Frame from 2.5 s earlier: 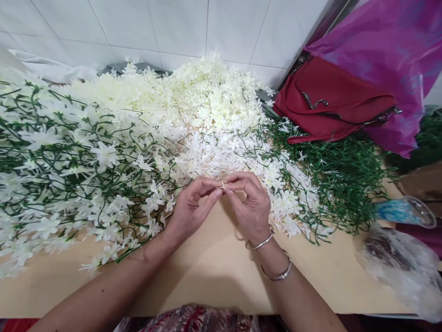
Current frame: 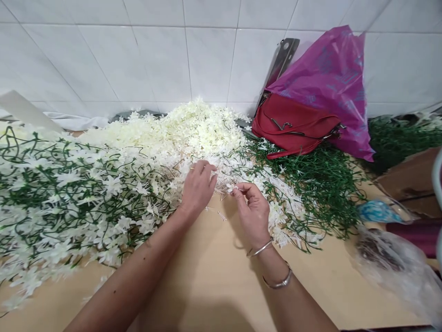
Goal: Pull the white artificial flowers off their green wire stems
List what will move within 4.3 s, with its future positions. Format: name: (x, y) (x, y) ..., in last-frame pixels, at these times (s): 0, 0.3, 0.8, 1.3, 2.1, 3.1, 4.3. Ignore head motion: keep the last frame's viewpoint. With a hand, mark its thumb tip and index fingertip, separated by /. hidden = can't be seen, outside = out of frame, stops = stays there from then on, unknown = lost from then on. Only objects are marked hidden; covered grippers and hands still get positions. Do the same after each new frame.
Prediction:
small white artificial flower: (231, 188) (231, 188) (240, 184) (240, 189) (229, 191) (220, 198) (208, 225)
green wire stem: hidden hidden (231, 173) (219, 179) (216, 197) (212, 211) (203, 214)
left hand: (215, 174)/(216, 169) (219, 185)/(218, 188) (226, 180)/(228, 178) (216, 187)/(216, 189) (212, 192)/(217, 201) (218, 199)/(218, 205) (206, 190)/(208, 196)
right hand: (235, 188)/(234, 189) (234, 189)/(233, 190) (242, 185)/(243, 186) (241, 185)/(243, 186) (230, 192)/(230, 191) (220, 199)/(222, 198) (228, 193)/(229, 193)

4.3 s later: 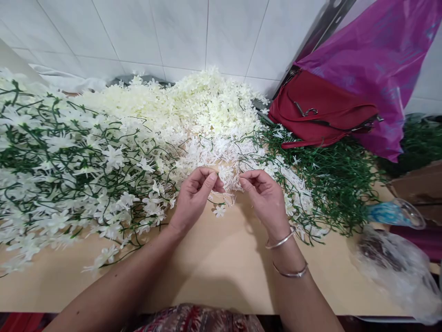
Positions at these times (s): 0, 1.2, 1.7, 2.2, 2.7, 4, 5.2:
small white artificial flower: (220, 211) (226, 235) (226, 235) (226, 235) (226, 235) (226, 235) (234, 226)
green wire stem: (213, 198) (206, 221) (206, 221) (206, 221) (206, 221) (208, 223) (212, 216)
small white artificial flower: (224, 173) (224, 205) (225, 182) (228, 185) (229, 183) (244, 178) (228, 191)
left hand: (218, 173)/(218, 180) (223, 207)/(223, 207) (227, 181)/(223, 183) (230, 183)/(226, 182) (230, 183)/(228, 181) (193, 238)/(205, 246) (217, 194)/(219, 194)
right hand: (239, 179)/(240, 179) (239, 180)/(242, 180) (232, 183)/(241, 180) (230, 183)/(236, 181) (232, 184)/(229, 183) (246, 177)/(249, 174) (227, 191)/(229, 189)

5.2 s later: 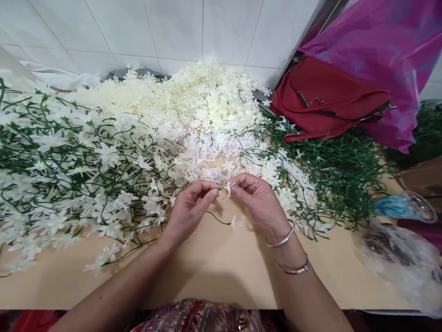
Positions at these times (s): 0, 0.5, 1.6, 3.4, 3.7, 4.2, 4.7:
small white artificial flower: (235, 223) (228, 223) (228, 220) (185, 213) (185, 213) hidden hidden
green wire stem: (213, 213) (210, 215) (212, 215) (168, 222) (168, 222) hidden hidden
small white artificial flower: (229, 187) (222, 193) (223, 192) hidden hidden hidden hidden
right hand: (227, 188)/(229, 185) (221, 193)/(225, 193) (223, 193)/(222, 184) (232, 182)/(230, 183) (241, 177)/(237, 182) (247, 175)/(240, 173) (248, 173)/(243, 175)

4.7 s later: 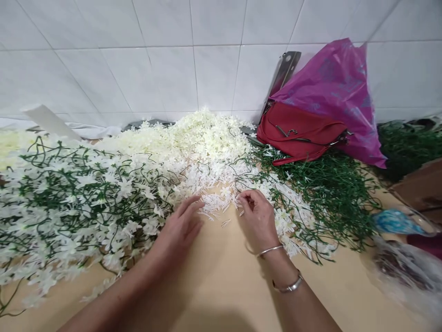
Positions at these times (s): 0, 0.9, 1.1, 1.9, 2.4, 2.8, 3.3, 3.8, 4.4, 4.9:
small white artificial flower: hidden hidden (228, 185) (238, 194) (243, 192) (244, 193) (242, 194) (242, 194) (240, 194) (239, 197)
green wire stem: hidden hidden hidden hidden hidden hidden hidden (234, 177) (212, 184) (223, 202)
left hand: (200, 220)/(205, 205) (225, 189)/(227, 190) (227, 184)/(224, 183) (241, 193)/(239, 192) (244, 194)/(240, 195) (218, 175)/(217, 169) (215, 169)/(219, 166) (230, 173)/(232, 174) (209, 187)/(205, 194) (224, 202)/(222, 202)
right hand: (243, 197)/(238, 199) (247, 193)/(245, 193) (242, 193)/(242, 194) (243, 194)/(239, 197) (242, 193)/(244, 188) (246, 192)/(247, 194) (247, 193)/(246, 196) (246, 192)/(245, 196) (239, 196)/(242, 197) (239, 197)/(241, 196)

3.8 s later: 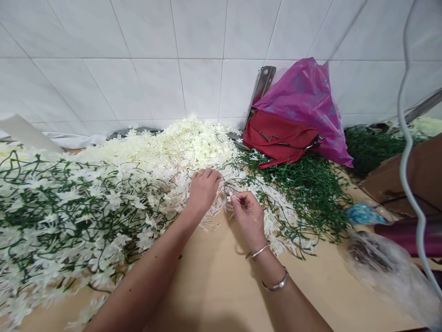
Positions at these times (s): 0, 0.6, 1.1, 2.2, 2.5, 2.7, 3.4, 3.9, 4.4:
small white artificial flower: (230, 198) (227, 199) (225, 201) (217, 207) (217, 210) stops
green wire stem: (222, 182) (198, 191) (207, 207) (210, 210) stops
left hand: (218, 178)/(220, 179) (197, 194)/(194, 200) (213, 208)/(211, 208) (215, 213)/(216, 216) stops
right hand: (233, 197)/(233, 200) (227, 201)/(230, 202) (226, 201)/(229, 200) (216, 209)/(220, 210) (216, 210)/(219, 211) stops

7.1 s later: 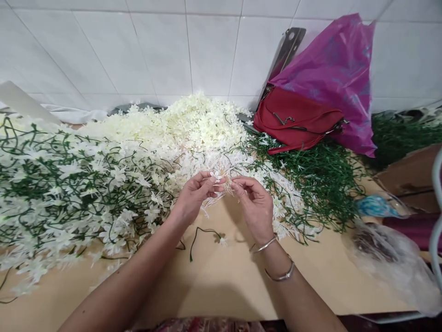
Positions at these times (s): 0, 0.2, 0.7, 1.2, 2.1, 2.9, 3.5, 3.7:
small white artificial flower: (216, 175) (220, 187) (223, 189) (227, 187) (254, 184) (233, 183) (222, 200) (211, 198)
clump of white flowers and stems: (266, 198) (266, 198) (266, 198) (266, 198) (248, 196) (206, 209) stops
left hand: (219, 177)/(214, 178) (220, 186)/(218, 186) (223, 189)/(224, 186) (224, 194)/(227, 189) (198, 235)/(211, 236) (193, 265)/(203, 266) (193, 272)/(200, 275) (191, 271)/(196, 271)
right hand: (234, 184)/(233, 183) (228, 188)/(230, 186) (229, 188)/(226, 190) (225, 190)/(229, 187) (253, 187)/(254, 187) (232, 184)/(236, 184) (220, 200)/(223, 200) (211, 200)/(213, 200)

